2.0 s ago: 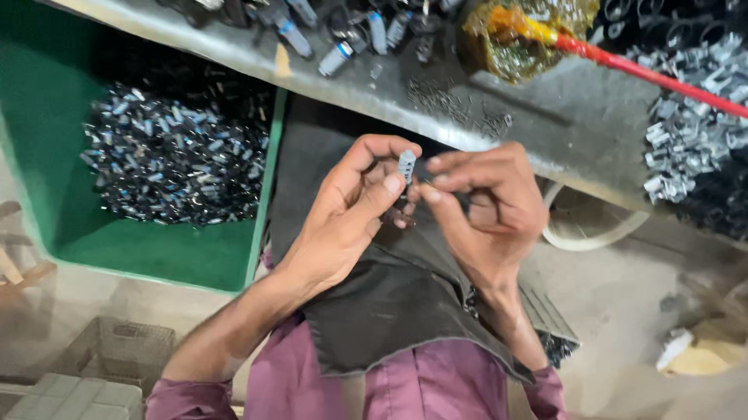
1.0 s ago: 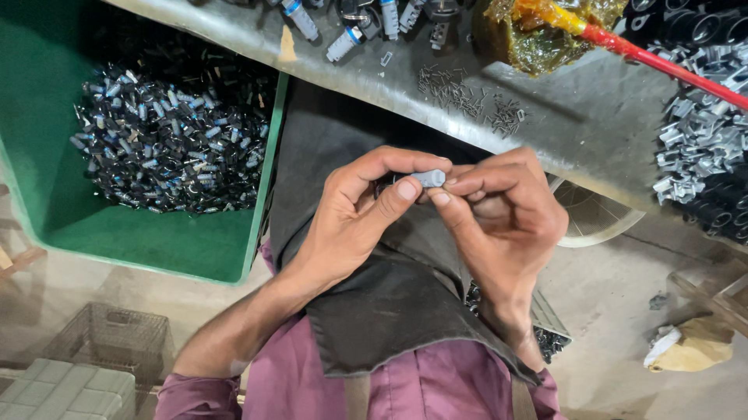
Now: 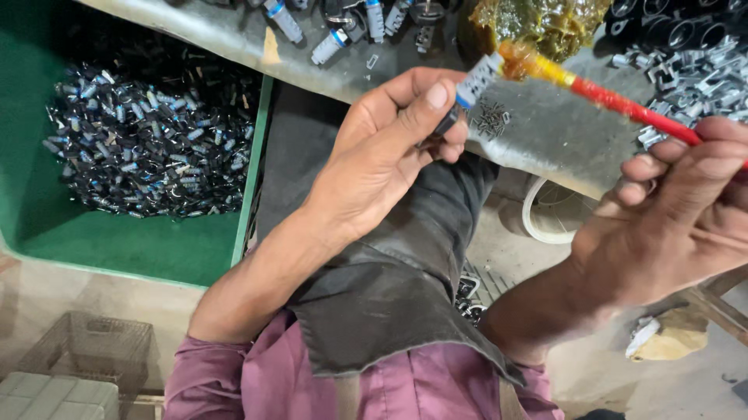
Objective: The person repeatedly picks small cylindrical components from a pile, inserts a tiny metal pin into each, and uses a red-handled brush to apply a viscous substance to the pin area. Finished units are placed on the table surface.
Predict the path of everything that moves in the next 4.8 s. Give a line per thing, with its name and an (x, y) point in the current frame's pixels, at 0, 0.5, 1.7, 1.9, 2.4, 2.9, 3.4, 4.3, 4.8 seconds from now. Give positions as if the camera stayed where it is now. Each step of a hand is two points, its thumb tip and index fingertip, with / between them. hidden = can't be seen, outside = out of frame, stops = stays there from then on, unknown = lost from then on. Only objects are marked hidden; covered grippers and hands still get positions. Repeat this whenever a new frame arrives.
red-handled brush: (631, 110) (609, 68) (609, 68) (609, 68) (609, 68) (609, 68) (602, 74) (635, 123) (639, 53)
gray lock cylinder with keys: (328, 47) (328, 47) (388, 151) (400, 156) (410, 168) (440, 189) (409, 170) (463, 94) hidden
gray lock cylinder with keys: (375, 21) (375, 21) (375, 21) (375, 21) (375, 21) (375, 21) (375, 21) (375, 21) (361, 54)
left hand: (417, 111)/(445, 115) (175, 139)/(156, 133) (384, 163)/(403, 139) (390, 167)/(415, 147) (399, 173)/(428, 152) (424, 191)/(453, 177) (383, 189)/(395, 166) (431, 88)/(461, 84) (352, 37)/(363, 8)
right hand: (734, 161)/(706, 141) (438, 148)/(445, 114) (415, 171)/(435, 163) (408, 175)/(426, 168) (425, 180)/(442, 181) (441, 195)/(467, 190) (681, 101)/(633, 73) (728, 161)/(710, 138) (413, 142)/(416, 108)

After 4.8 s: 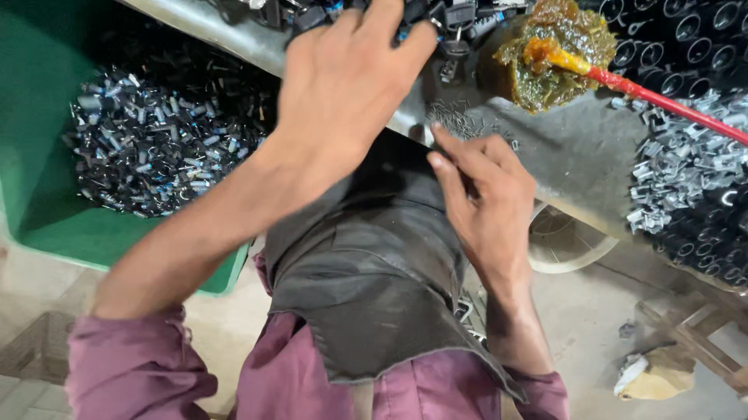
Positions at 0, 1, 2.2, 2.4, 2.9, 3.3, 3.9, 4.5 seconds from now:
red-handled brush: (649, 96) (649, 96) (649, 96) (634, 111) (632, 155) (637, 136) stops
gray lock cylinder with keys: (394, 80) (364, 138) (447, 157) (486, 89) (501, 100) hidden hidden hidden
gray lock cylinder with keys: (428, 50) (428, 50) (428, 50) (428, 50) (428, 50) (428, 50) (407, 45) (399, 157)
left hand: (391, 66)/(404, 43) (367, 148)/(377, 125) (421, 177)/(436, 156) (449, 110)/(464, 98) (447, 120)/(472, 115) (327, 157)/(337, 121) (397, 65)/(379, 53) (423, 174)/(414, 166)
right hand: (435, 161)/(440, 131) (400, 153)/(407, 133) (653, 159)/(644, 115) (698, 191)/(689, 166) (716, 210)/(692, 197) (518, 171)/(514, 150) (404, 151)/(410, 134) (429, 185)/(444, 174)

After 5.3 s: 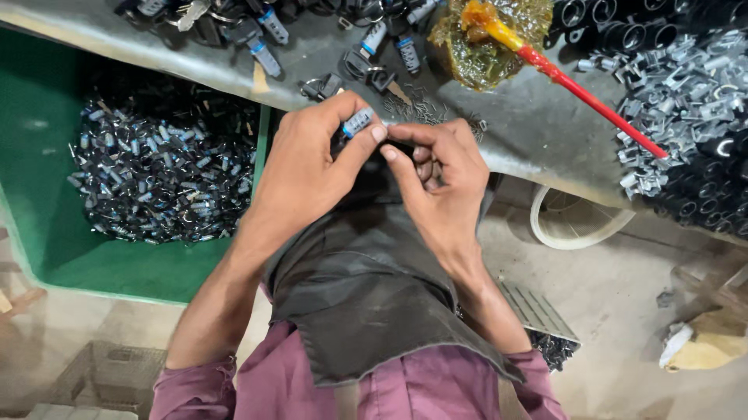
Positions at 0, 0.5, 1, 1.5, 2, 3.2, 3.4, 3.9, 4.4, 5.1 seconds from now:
red-handled brush: (570, 85) (570, 85) (570, 85) (570, 85) (570, 85) (570, 85) (570, 85) (570, 85) (570, 85) (608, 101)
gray lock cylinder with keys: (358, 121) (377, 150) (375, 116) (395, 154) (413, 174) (347, 133) (336, 127) (364, 156) (397, 169) (435, 114)
left hand: (375, 131)/(364, 132) (394, 166)/(382, 185) (385, 120)/(370, 114) (385, 163)/(400, 148) (397, 181)/(419, 168) (328, 142)/(347, 129) (313, 134)/(337, 121) (358, 169)/(366, 148) (385, 182)/(400, 165) (405, 132)/(418, 116)
right hand: (390, 154)/(401, 135) (409, 172)/(416, 168) (432, 145)/(440, 149) (405, 167)/(421, 161) (419, 182)/(446, 172) (472, 152)/(463, 124) (426, 164)/(423, 134) (392, 162)/(395, 152) (404, 178)/(422, 168) (664, 150)/(664, 128)

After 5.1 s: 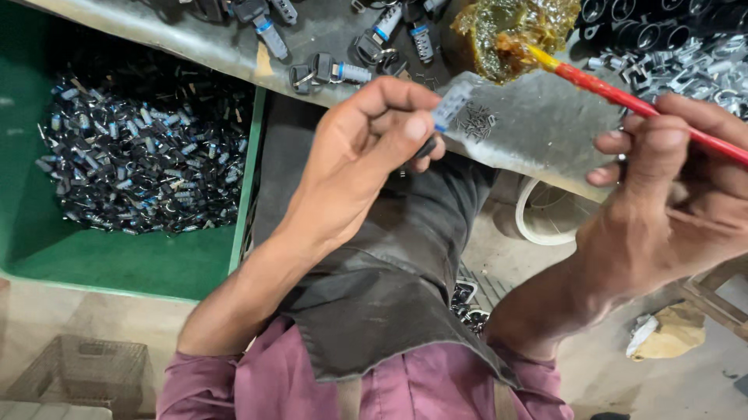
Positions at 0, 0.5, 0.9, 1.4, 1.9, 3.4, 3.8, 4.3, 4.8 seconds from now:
red-handled brush: (625, 100) (634, 74) (616, 47) (616, 47) (616, 47) (616, 47) (616, 47) (616, 47) (607, 58)
gray lock cylinder with keys: (387, 23) (387, 23) (387, 23) (368, 11) outside (375, 109) (376, 137) (401, 164) (431, 97)
left hand: (422, 119)/(434, 104) (423, 119)/(449, 104) (145, 139)/(132, 138) (394, 33)/(373, 14) outside (389, 106)/(369, 97) (377, 147)/(397, 121) (387, 163)/(416, 155) (403, 116)/(401, 115)
right hand: (673, 153)/(673, 131) (707, 100)/(680, 82) (426, 154)/(427, 128) (425, 131)/(431, 93) (401, 103)/(410, 70) (410, 127)/(421, 123) (407, 163)/(426, 160) (413, 186)/(442, 165) (675, 119)/(669, 89)

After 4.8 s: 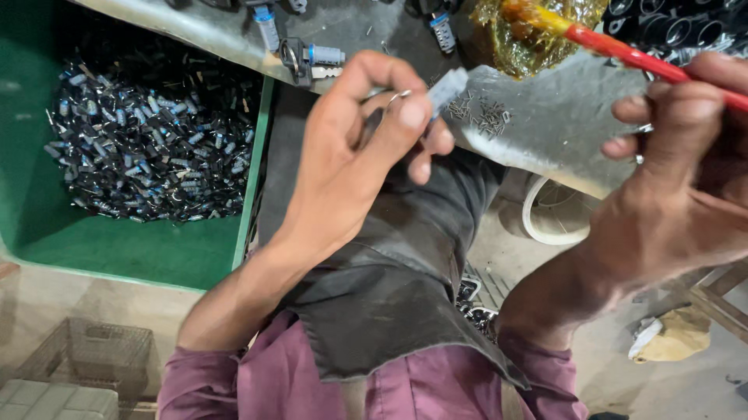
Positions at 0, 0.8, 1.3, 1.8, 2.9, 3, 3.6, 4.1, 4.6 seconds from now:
red-handled brush: (631, 55) (632, 54) (632, 54) (632, 54) (632, 54) (632, 54) (658, 80) (656, 118) (590, 80)
gray lock cylinder with keys: (444, 91) (273, 195) hidden hidden hidden hidden hidden hidden hidden
gray lock cylinder with keys: (327, 55) (327, 55) (357, 103) (383, 146) (415, 173) (417, 176) (461, 126) (477, 99) hidden
left hand: (414, 111)/(412, 109) (293, 187)/(296, 169) (327, 47)/(319, 19) (371, 153)/(406, 141) (397, 180)/(419, 168) (398, 180)/(424, 170) (419, 154)/(431, 134) (423, 123)/(448, 117) (182, 139)/(159, 138)
right hand: (701, 122)/(696, 90) (462, 153)/(468, 123) (371, 117)/(384, 73) (419, 167)/(436, 162) (422, 186)/(441, 183) (423, 189)/(448, 171) (724, 137)/(710, 115) (726, 165)/(716, 143) (456, 145)/(458, 116)

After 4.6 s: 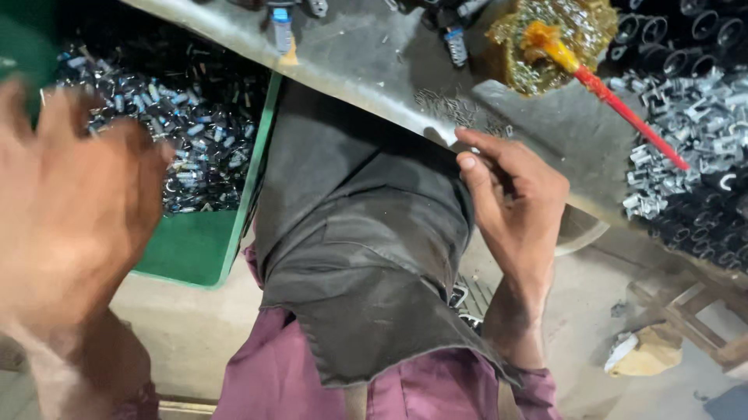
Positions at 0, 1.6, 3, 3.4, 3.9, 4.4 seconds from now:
red-handled brush: (610, 99) (610, 99) (610, 99) (610, 99) (647, 121) (630, 170)
gray lock cylinder with keys: (456, 47) hidden (411, 184) (418, 200) (449, 160) (491, 122)
right hand: (461, 156)/(465, 129) (391, 131)/(412, 91) (423, 195)/(441, 195) (424, 212)/(458, 190) (695, 163)/(673, 132) (703, 203)/(681, 183)

